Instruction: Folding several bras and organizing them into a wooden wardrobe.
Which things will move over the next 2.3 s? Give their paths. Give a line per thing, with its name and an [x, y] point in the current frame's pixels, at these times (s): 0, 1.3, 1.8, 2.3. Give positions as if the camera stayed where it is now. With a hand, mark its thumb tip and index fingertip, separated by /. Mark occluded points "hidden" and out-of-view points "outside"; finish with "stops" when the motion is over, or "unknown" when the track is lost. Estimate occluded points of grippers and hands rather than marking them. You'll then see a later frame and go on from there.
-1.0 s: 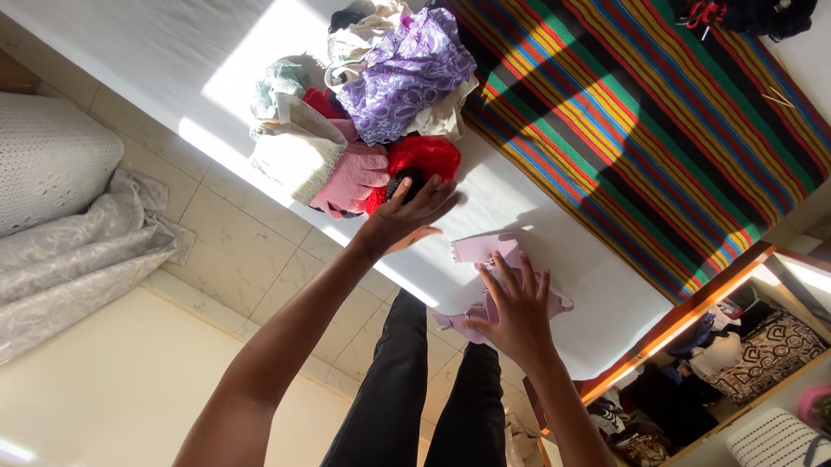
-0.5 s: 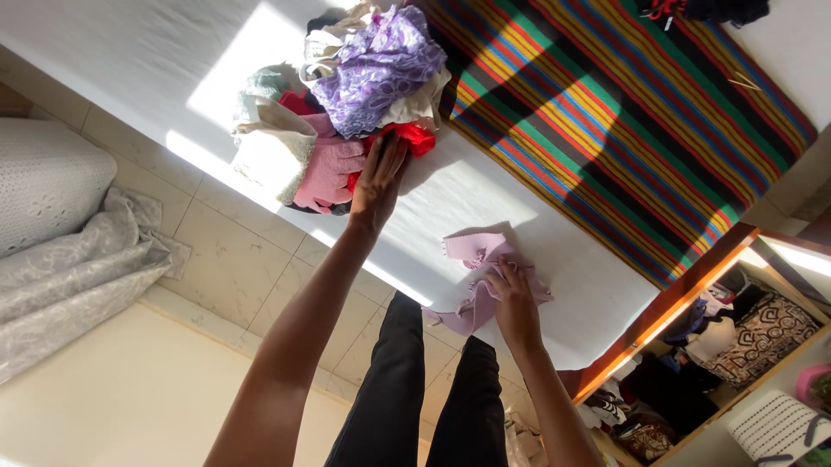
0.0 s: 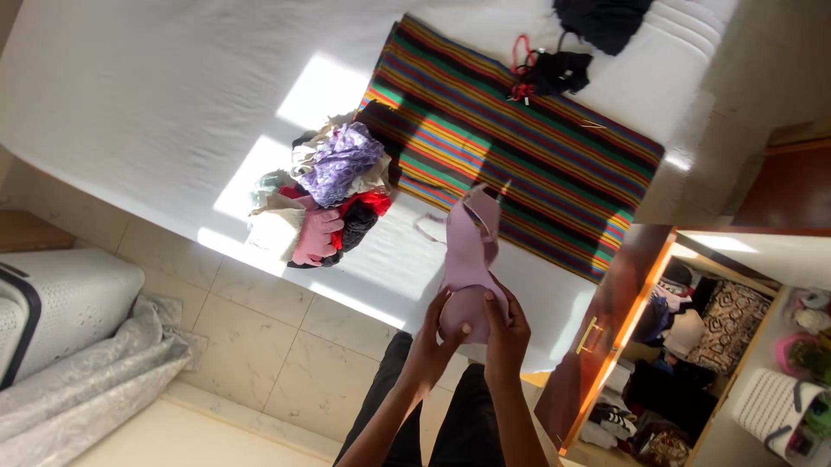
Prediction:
light pink bra: [469, 270] [615, 415] [569, 384] [556, 356]
left hand: [469, 326]/[447, 288] [576, 466]/[609, 392] [529, 352]/[547, 333] [501, 330]/[498, 289]
right hand: [490, 295]/[492, 283] [680, 425]/[635, 375] [655, 424]/[632, 380] [598, 442]/[567, 402]

